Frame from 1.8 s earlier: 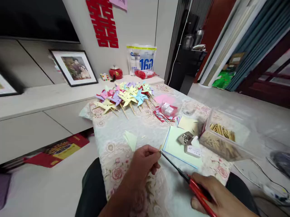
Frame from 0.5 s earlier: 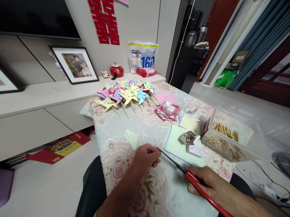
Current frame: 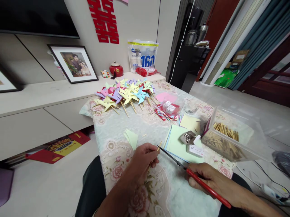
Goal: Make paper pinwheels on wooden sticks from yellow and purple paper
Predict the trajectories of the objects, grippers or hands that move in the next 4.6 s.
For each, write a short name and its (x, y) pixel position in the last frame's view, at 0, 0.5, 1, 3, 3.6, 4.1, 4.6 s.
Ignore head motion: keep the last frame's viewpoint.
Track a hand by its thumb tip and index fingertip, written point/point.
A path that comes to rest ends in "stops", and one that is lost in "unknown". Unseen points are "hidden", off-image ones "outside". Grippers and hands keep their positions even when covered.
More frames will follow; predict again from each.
long wooden stick: (158, 149) (158, 150) (157, 146) (148, 174) stops
left hand: (161, 152)/(158, 152) (161, 151)/(157, 152) (162, 147)/(157, 148) (106, 134)/(104, 136) (137, 134)/(141, 135) (145, 136)/(150, 135) (157, 129)/(160, 128)
right hand: (184, 180)/(199, 183) (182, 181)/(196, 183) (178, 179)/(194, 181) (183, 184)/(185, 193) (178, 189)/(172, 195) (188, 153)/(192, 159) (171, 134)/(175, 138)

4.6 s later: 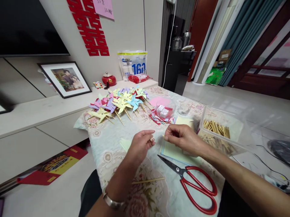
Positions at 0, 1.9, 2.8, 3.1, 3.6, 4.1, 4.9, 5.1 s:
short wooden stick piece: (152, 140) hidden hidden (164, 147) hidden hidden (157, 140) (159, 143)
left hand: (151, 135)/(154, 133) (139, 143)/(143, 144) (167, 141)/(166, 137) (157, 135)/(164, 133) (151, 136)/(158, 129) (148, 136)/(156, 130) (146, 136)/(155, 130) (150, 137)/(156, 131)
right hand: (164, 138)/(168, 141) (181, 139)/(182, 142) (176, 133)/(174, 136) (169, 140)/(170, 146) (162, 142)/(163, 142) (160, 142)/(160, 142) (162, 140)/(161, 142) (168, 128)/(168, 130)

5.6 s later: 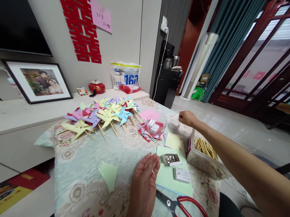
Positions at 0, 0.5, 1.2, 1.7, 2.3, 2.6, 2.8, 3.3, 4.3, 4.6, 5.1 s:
pale green paper with diagonal cuts: (108, 175) (108, 175) (108, 175) (108, 175) (108, 175) (108, 175) (108, 175) (108, 175) (134, 173) (136, 178) (129, 189)
left hand: (153, 163)/(150, 155) (138, 157)/(150, 150) (139, 158)/(150, 150) (144, 161)/(149, 153) (136, 159)/(135, 153) (100, 180)/(98, 173) outside/(116, 210) (104, 194)/(104, 194) (133, 190)/(134, 194) (127, 189)/(118, 176) (125, 190)/(121, 190)
right hand: (178, 119)/(179, 119) (167, 130)/(166, 133) (157, 163)/(155, 160) (178, 122)/(180, 124) (170, 130)/(172, 132) outside (166, 215)/outside outside (134, 183)/(136, 159) (135, 184)/(135, 163) outside

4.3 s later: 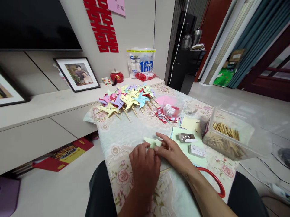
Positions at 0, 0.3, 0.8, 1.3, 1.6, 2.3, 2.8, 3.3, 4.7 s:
red-handled scissors: (199, 172) (199, 172) (188, 172) (177, 173) (148, 134) (138, 135) stops
pale green paper with diagonal cuts: (153, 143) (155, 147) (150, 152) (149, 189) (153, 187) (156, 134) (158, 135) (160, 140) (165, 141)
left hand: (153, 153)/(154, 155) (149, 150)/(142, 141) (148, 150)/(145, 151) (150, 175)/(146, 176) (155, 186)/(150, 184) (152, 130)/(149, 130) (155, 134)/(150, 133) (158, 138)/(157, 134) (156, 135)/(162, 133)
right hand: (154, 147)/(155, 133) (155, 147)/(154, 136) (196, 178)/(191, 179) (187, 181)/(181, 174) (156, 141)/(153, 138) (165, 129)/(160, 129) (163, 141)/(161, 133) (164, 139)/(159, 132) (169, 142)/(165, 131)

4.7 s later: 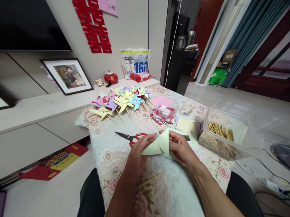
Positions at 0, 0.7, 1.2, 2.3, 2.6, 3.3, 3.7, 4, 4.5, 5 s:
pale green paper with diagonal cuts: (159, 145) (167, 150) (169, 148) (159, 147) (158, 151) (155, 146) (158, 146) (160, 153) (159, 155) (155, 151)
left hand: (149, 139)/(156, 136) (161, 145)/(163, 139) (165, 164)/(159, 137) (159, 148)/(160, 145) (161, 151)/(159, 146) unknown
right hand: (163, 146)/(159, 134) (166, 149)/(165, 128) unknown

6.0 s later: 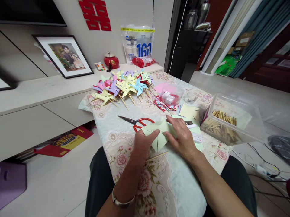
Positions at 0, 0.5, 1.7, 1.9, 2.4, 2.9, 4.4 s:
pale green paper with diagonal cuts: (158, 134) (154, 133) (154, 130) (155, 130) (160, 136) (163, 130) (156, 128)
left hand: (161, 130)/(158, 126) (160, 128)/(156, 125) (157, 126)/(153, 120) (158, 126)/(154, 120) (163, 133)/(162, 129) unknown
right hand: (166, 132)/(166, 116) (162, 138)/(157, 128) (182, 123)/(180, 116) (182, 123)/(179, 116) (170, 131)/(170, 118) (171, 128)/(174, 113) (166, 137)/(158, 138)

